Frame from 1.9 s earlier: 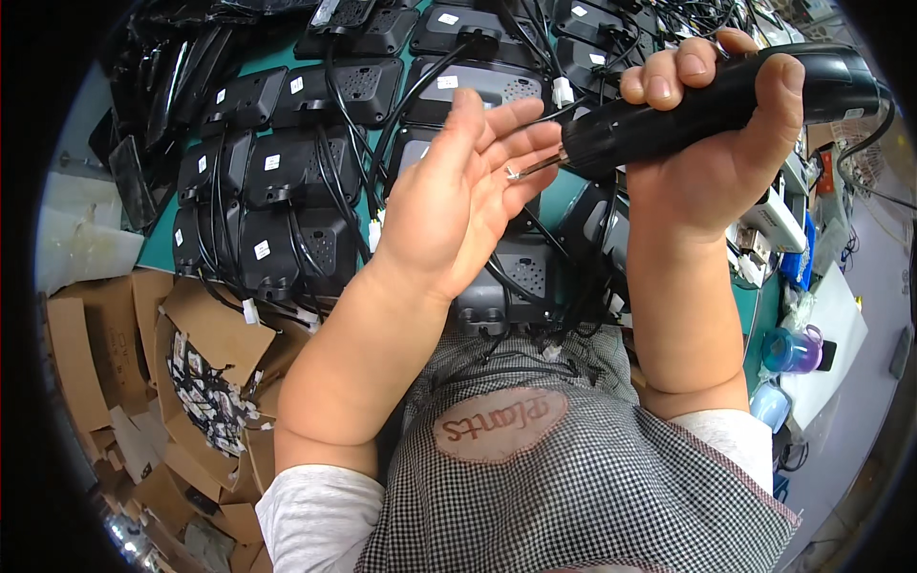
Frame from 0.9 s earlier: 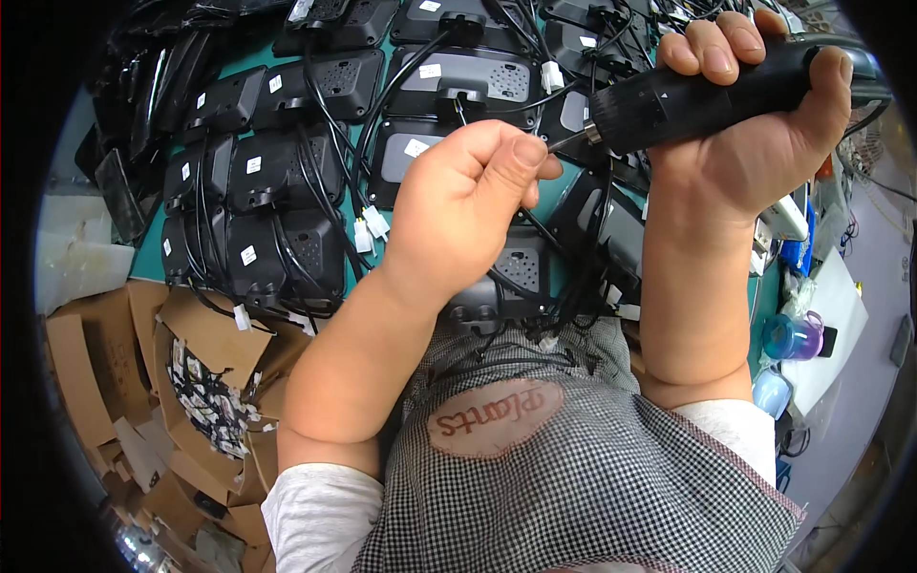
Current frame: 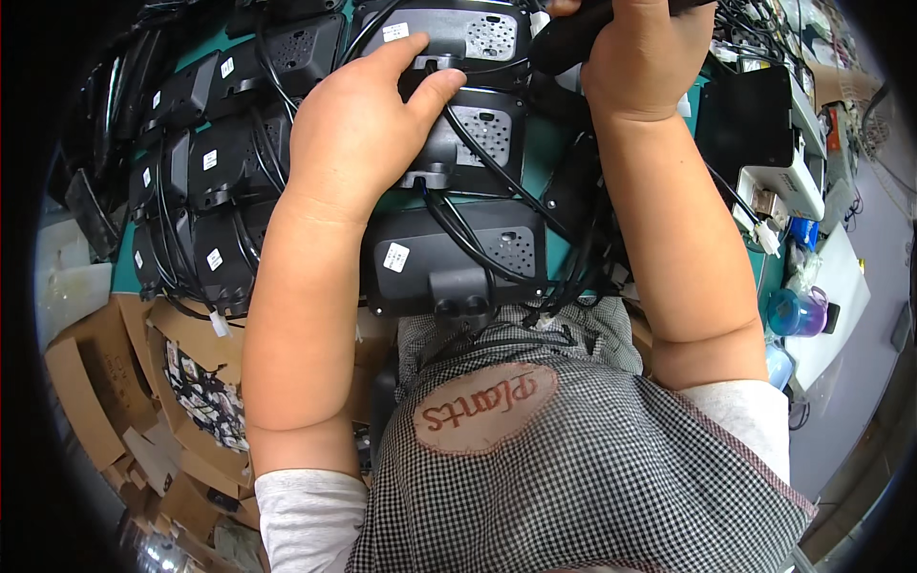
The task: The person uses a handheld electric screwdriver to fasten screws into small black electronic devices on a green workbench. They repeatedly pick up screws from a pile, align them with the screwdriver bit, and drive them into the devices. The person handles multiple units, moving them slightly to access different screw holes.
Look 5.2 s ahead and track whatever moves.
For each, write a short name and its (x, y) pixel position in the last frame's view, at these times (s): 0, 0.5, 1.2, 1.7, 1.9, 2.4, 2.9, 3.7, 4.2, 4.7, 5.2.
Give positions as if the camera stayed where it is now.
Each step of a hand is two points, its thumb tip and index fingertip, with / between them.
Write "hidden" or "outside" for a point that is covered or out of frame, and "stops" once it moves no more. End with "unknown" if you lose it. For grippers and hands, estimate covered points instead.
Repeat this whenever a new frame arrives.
black electric screwdriver: (602, 20) (568, 25) (681, 15) (694, 19) (660, 22) (727, 20) (731, 20) hidden outside hidden hidden
few small silver screws: hidden hidden (432, 149) (434, 182) (430, 172) hidden hidden hidden hidden hidden hidden
left hand: (452, 80)/(415, 39) (450, 64)/(416, 40) (312, 72)/(448, 50) (352, 99)/(454, 91) (328, 93)/(451, 74) (446, 150)/(451, 132) (433, 123)/(465, 150) (468, 109)/(418, 45) (471, 112)/(421, 49) (461, 103)/(417, 50) (551, 30)/outside

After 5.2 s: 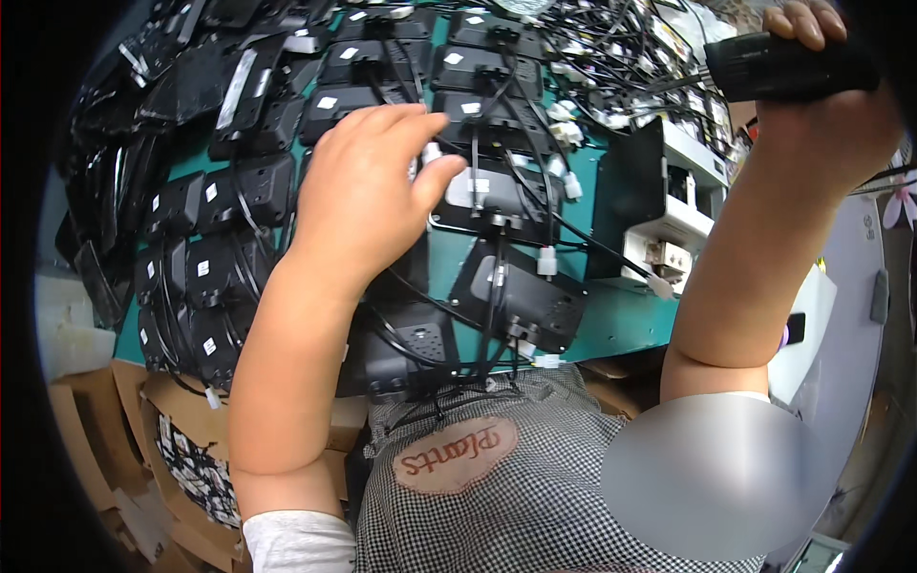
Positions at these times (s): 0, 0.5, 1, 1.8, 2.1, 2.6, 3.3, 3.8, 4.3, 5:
black electric screwdriver: (802, 69) (859, 259) (854, 260) (812, 248) (809, 250) (806, 243) (819, 301) (648, 290) (381, 181) (257, 102)
left hand: (445, 160)/(436, 120) (543, 85)/(536, 68) (488, 30)/(479, 11) outside outside outside (414, 264)/(423, 259) (373, 318)/(403, 320) (308, 281)/(345, 278) (298, 258)/(278, 237)

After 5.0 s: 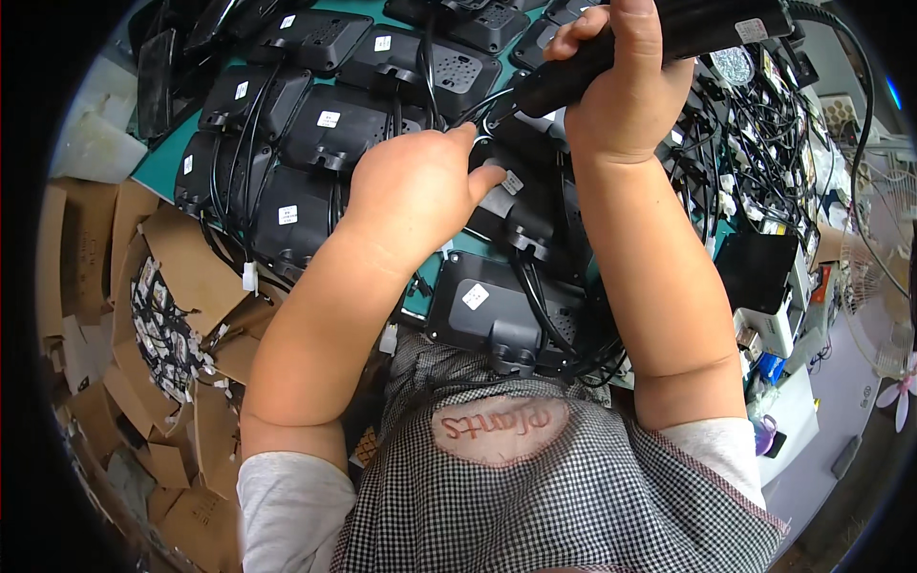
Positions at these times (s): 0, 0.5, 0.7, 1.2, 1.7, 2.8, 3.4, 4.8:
black electric screwdriver: (662, 37) (623, 36) (603, 31) (704, 46) (725, 119) (787, 166) (808, 215) (771, 208)
left hand: (487, 175)/(461, 137) (514, 188)/(507, 138) (522, 187)/(513, 140) (518, 141)/(516, 126) (492, 102)/(567, 148) (537, 169)/(561, 166) (589, 163)/(599, 201) (632, 302)/(624, 229)
right hand: outside/(613, 10) outside/(585, 10) (536, 14)/(549, 19) outside/(703, 3) (814, 102)/(731, 48) (873, 188)/(818, 113) (885, 262)/(853, 175) (752, 201)/(746, 166)

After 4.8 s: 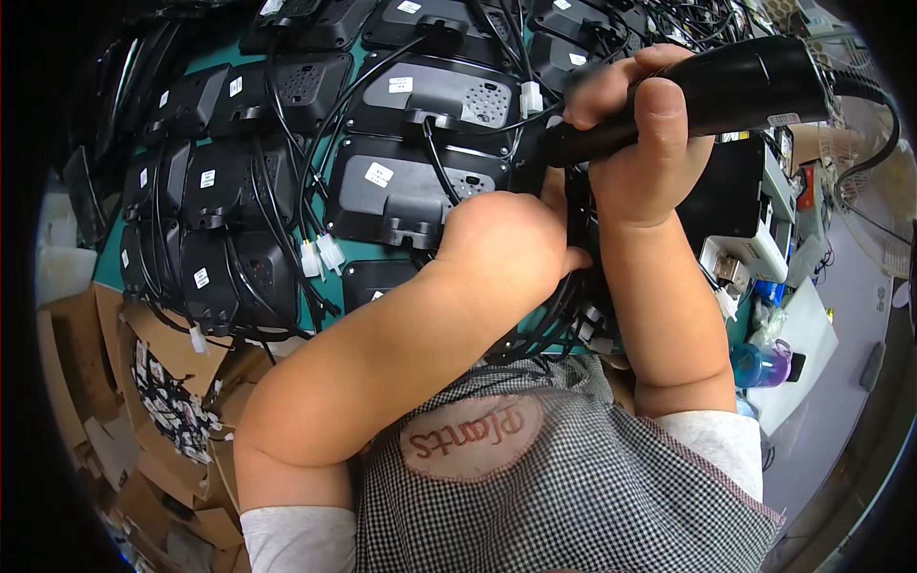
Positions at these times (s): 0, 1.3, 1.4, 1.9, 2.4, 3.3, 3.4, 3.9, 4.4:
black electric screwdriver: (695, 97) (765, 165) (761, 163) (793, 173) (804, 194) (802, 181) (802, 181) (794, 171) (776, 127)
left hand: (574, 261)/(541, 181) (488, 96)/(579, 166) (490, 98)/(587, 166) (549, 172)/(551, 198) (574, 140)/(590, 179) (622, 129)/(621, 161) (619, 120)/(624, 161) (631, 117)/(618, 165) (536, 148)/(536, 114)
right hand: (661, 95)/(642, 54) (866, 214)/(808, 94) (857, 207)/(789, 88) (877, 223)/(831, 113) (885, 257)/(867, 167) (884, 234)/(856, 155) (884, 235)/(857, 154) (880, 213)/(847, 139) (858, 144)/(817, 89)

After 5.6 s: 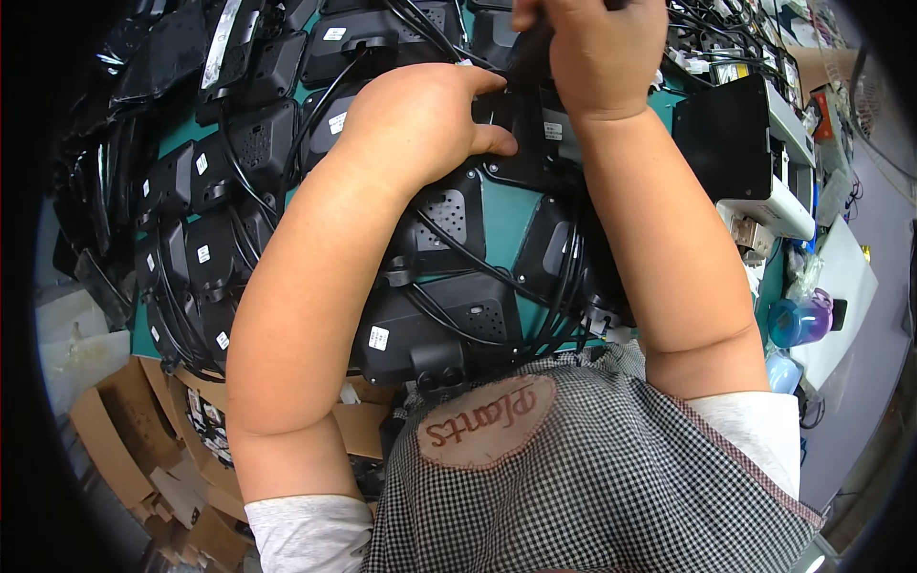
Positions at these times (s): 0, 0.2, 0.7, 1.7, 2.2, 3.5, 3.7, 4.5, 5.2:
black electric screwdriver: (536, 46) (524, 50) (805, 93) (826, 232) (849, 273) (797, 288) (786, 268) (779, 248) (857, 337)
left hand: (497, 145)/(488, 87) (495, 145)/(485, 91) outside/(470, 27) (539, 202)/(563, 206) (640, 229)/(620, 251) (646, 163)/(640, 132) (646, 158)/(638, 131) (642, 145)/(640, 117) (639, 236)/(642, 212)

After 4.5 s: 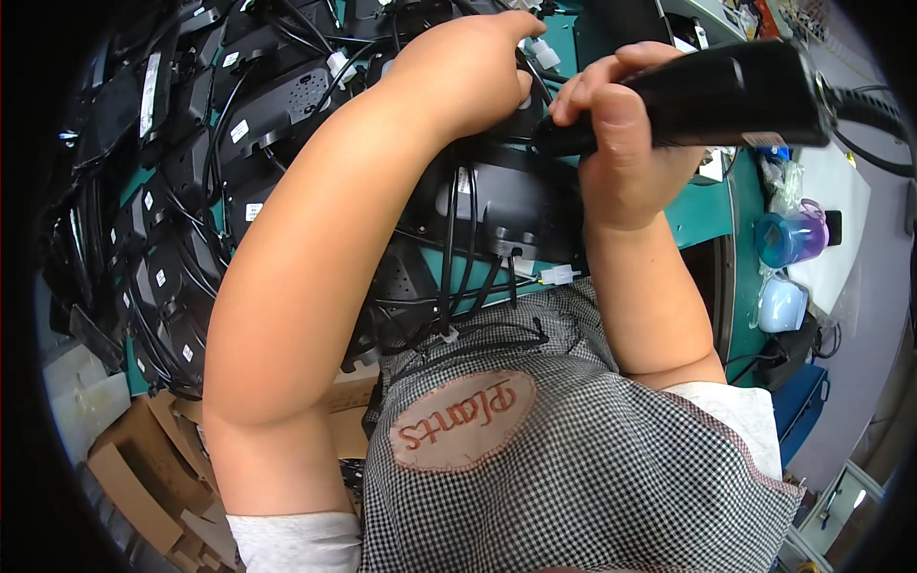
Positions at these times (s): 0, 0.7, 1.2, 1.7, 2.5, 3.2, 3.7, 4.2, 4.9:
black electric screwdriver: (695, 100) (851, 170) (890, 216) (853, 200) (805, 155) (744, 111) (719, 90) stops
left hand: (527, 66)/(523, 40) (527, 149)/(528, 125) (466, 75)/(489, 85) (544, 105)/(544, 139) (511, 113)/(527, 64) (542, 89)/(534, 63) (554, 90)/(541, 67) stops
right hand: (618, 100)/(631, 48) (905, 246)/(855, 83) unknown

